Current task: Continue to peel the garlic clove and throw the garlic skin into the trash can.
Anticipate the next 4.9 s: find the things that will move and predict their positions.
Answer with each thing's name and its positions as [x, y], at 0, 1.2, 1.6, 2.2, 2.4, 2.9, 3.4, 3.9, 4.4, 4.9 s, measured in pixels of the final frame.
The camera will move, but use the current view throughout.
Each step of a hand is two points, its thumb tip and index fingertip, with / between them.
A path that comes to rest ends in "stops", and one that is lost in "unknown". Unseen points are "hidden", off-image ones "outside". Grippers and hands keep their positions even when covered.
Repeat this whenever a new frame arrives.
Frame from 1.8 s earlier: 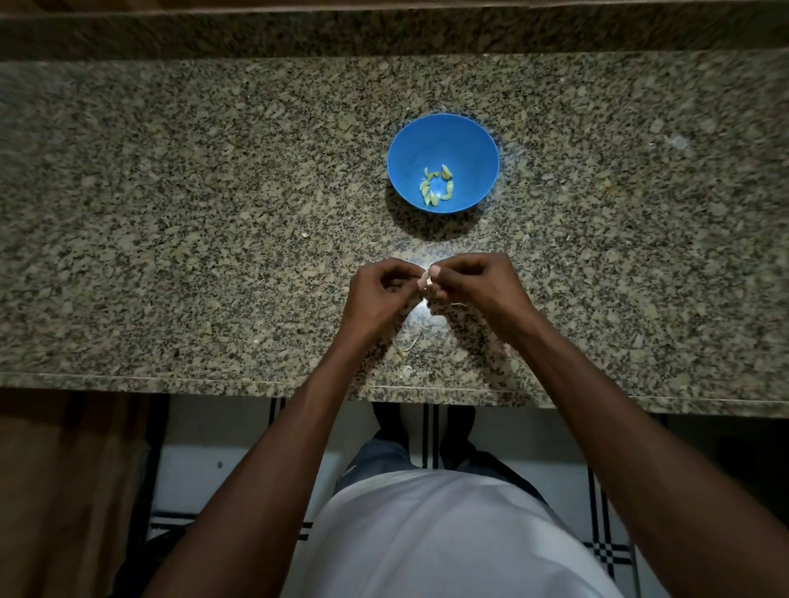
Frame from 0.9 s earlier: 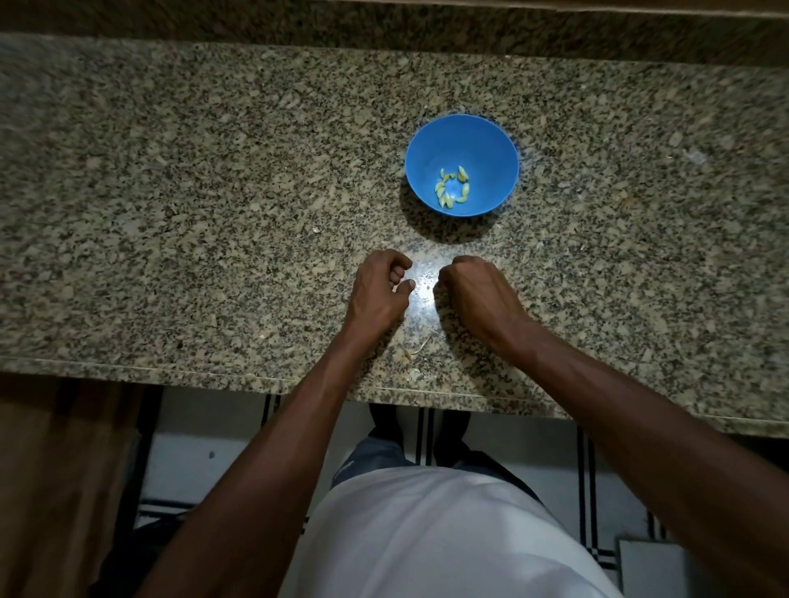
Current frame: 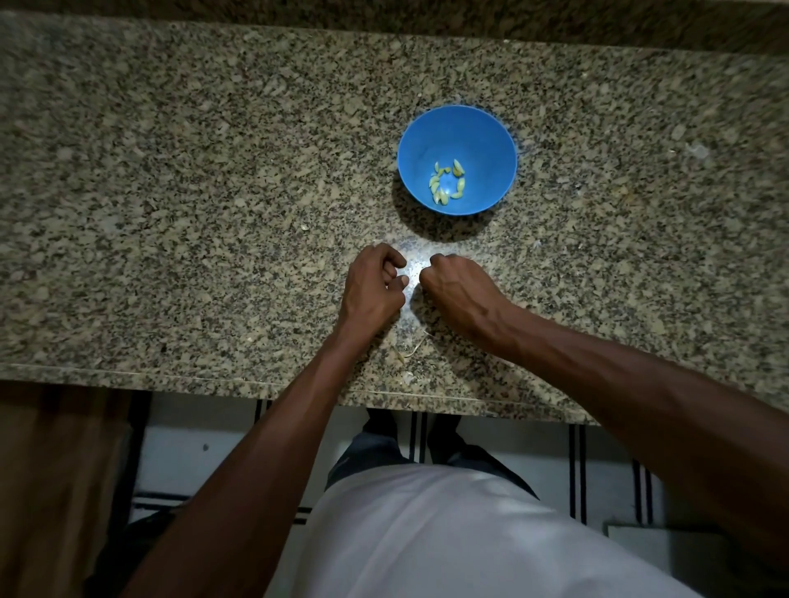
garlic clove: hidden hidden hidden [429, 283] [423, 278] [421, 281] [419, 308] [428, 308] [431, 306] [423, 294]
left hand: [402, 282]/[398, 271] [405, 284]/[404, 272] [402, 284]/[402, 273] [410, 279]/[410, 272] [417, 284]/[417, 275] [419, 281]/[416, 279] [409, 301]/[405, 295] [402, 305]/[412, 298] [411, 306]/[410, 298] [418, 289]/[419, 287]
right hand: [446, 280]/[440, 283] [459, 292]/[456, 293] [447, 287]/[451, 291] [438, 278]/[435, 283] [429, 281]/[424, 283] [424, 281]/[419, 285] [424, 311]/[427, 312] [436, 313]/[430, 308] [432, 296]/[434, 311] [429, 288]/[425, 297]

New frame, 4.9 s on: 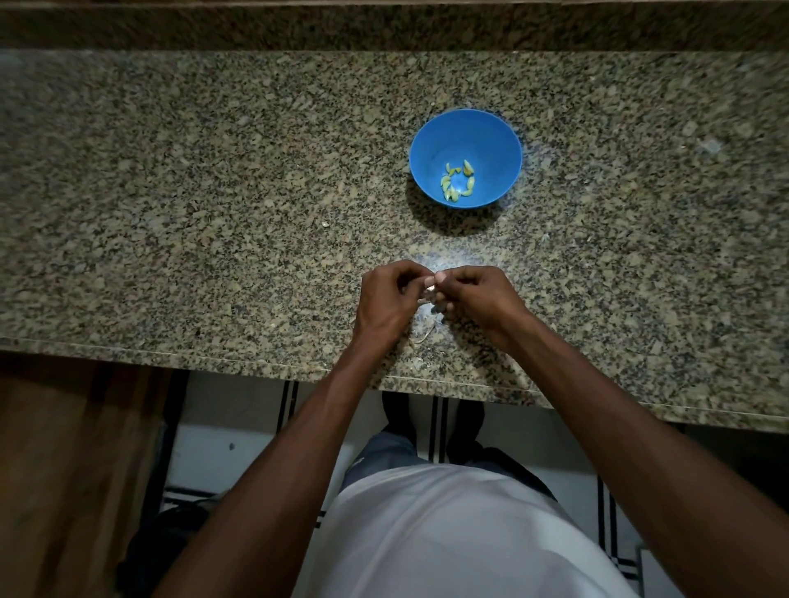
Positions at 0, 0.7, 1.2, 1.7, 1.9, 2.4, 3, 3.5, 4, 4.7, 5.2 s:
left hand: [428, 277]/[429, 276] [426, 273]/[427, 284] [418, 279]/[424, 285] [428, 261]/[426, 279] [425, 257]/[427, 280] [413, 257]/[426, 279] [421, 285]/[417, 277] [420, 280]/[420, 277] [426, 291]/[425, 288] [433, 283]/[427, 289] [432, 274]/[425, 284]
right hand: [438, 276]/[434, 285] [441, 276]/[442, 281] [436, 283]/[431, 287] [437, 267]/[436, 275] [440, 265]/[438, 274] [450, 277]/[449, 285] [442, 281]/[438, 276] [434, 283]/[431, 288] [438, 297]/[432, 300] [437, 286]/[433, 286] [435, 279]/[431, 277]

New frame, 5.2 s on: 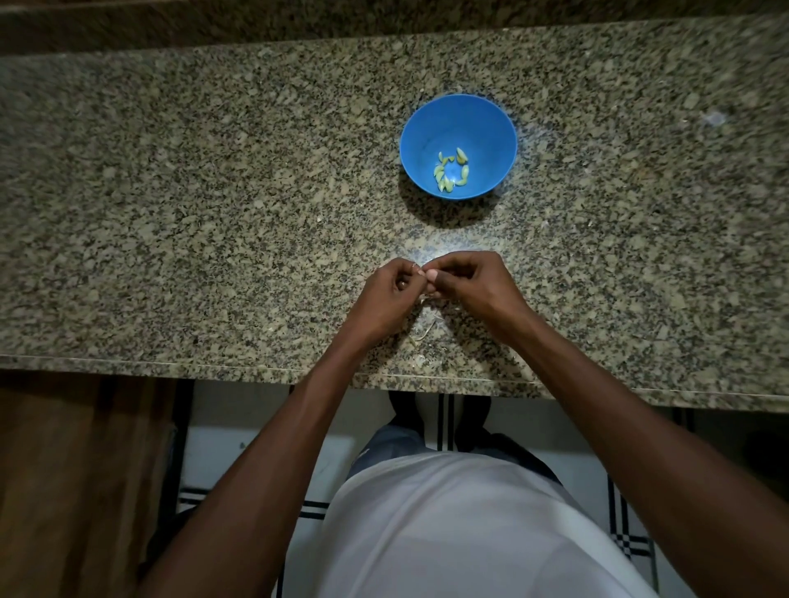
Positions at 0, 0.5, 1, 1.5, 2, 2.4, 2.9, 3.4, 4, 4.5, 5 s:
garlic clove: [424, 273] [430, 268] [424, 271] [422, 270] [422, 270] [424, 265] [434, 269] [472, 253] [435, 260] hidden hidden
left hand: [429, 269]/[423, 280] [411, 280]/[403, 273] [421, 274]/[417, 268] [420, 273]/[416, 275] [422, 274]/[417, 274] [422, 263]/[412, 268] [413, 271]/[404, 273] [417, 281]/[410, 276] [384, 282]/[390, 261] [373, 319]/[382, 284] [428, 358]/[417, 322]
right hand: [432, 275]/[429, 272] [437, 273]/[432, 269] [424, 276]/[426, 272] [430, 273]/[427, 271] [426, 275]/[426, 271] [428, 266]/[424, 263] [438, 272]/[435, 266] [477, 250]/[478, 252] [450, 271]/[437, 264] [440, 283]/[426, 270] [435, 350]/[422, 326]

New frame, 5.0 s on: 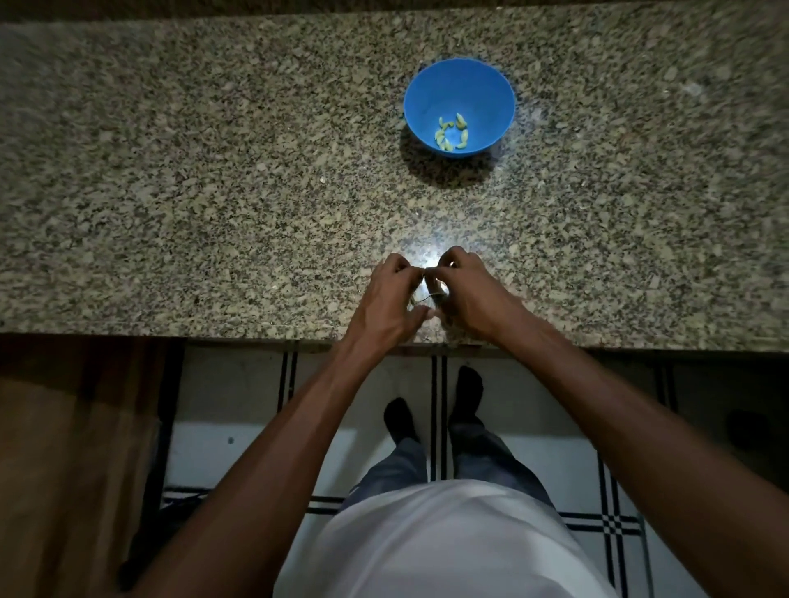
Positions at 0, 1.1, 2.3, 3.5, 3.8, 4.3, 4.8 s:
garlic skin scraps: [428, 297] [425, 272] [464, 262] [449, 295] [449, 290] [447, 282] [499, 265]
left hand: [433, 311]/[421, 278] [422, 277]/[409, 270] [400, 285]/[405, 268] [400, 302]/[419, 273] [401, 304]/[419, 274] [394, 302]/[416, 272] [385, 291]/[403, 257]
right hand: [440, 303]/[427, 282] [437, 261]/[434, 259] [470, 260]/[471, 266] [460, 291]/[464, 306] [445, 304]/[448, 311] [469, 301]/[458, 306] [496, 268]/[492, 263]

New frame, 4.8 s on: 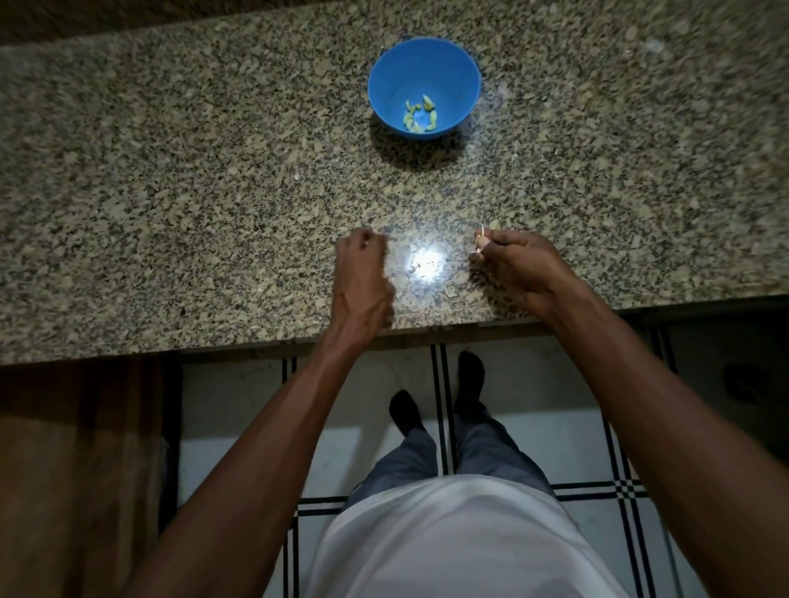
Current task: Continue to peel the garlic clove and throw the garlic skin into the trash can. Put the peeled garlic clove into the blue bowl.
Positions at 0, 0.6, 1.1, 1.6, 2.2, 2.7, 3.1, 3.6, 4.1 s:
garlic skin scraps: [481, 242] [491, 243] [488, 251] [483, 259] [505, 258] [482, 267] [444, 266] [262, 296] outside
left hand: [371, 281]/[385, 245] [397, 294]/[400, 246] [422, 305]/[445, 277] [402, 321]/[410, 284] [441, 291]/[475, 272] [434, 315]/[432, 311] [395, 281]/[402, 281] [232, 329]/[224, 321] outside
right hand: [478, 244]/[474, 240] [487, 244]/[484, 241] [486, 252]/[482, 249] [479, 260]/[477, 255] [499, 259]/[497, 255] [477, 266]/[474, 266] [441, 267]/[436, 264] [263, 301]/[255, 306] outside

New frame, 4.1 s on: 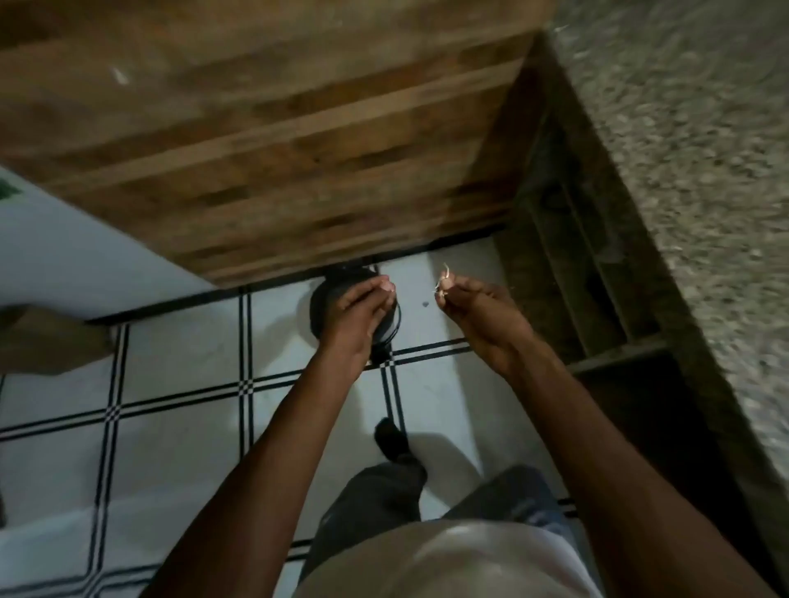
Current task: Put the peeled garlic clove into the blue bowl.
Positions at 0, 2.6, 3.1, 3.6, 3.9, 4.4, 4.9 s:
garlic skin scraps: [445, 282] [356, 297] hidden hidden hidden hidden hidden
right hand: [441, 293]/[436, 284] [353, 295]/[357, 295] [442, 246]/[440, 247] outside outside outside outside

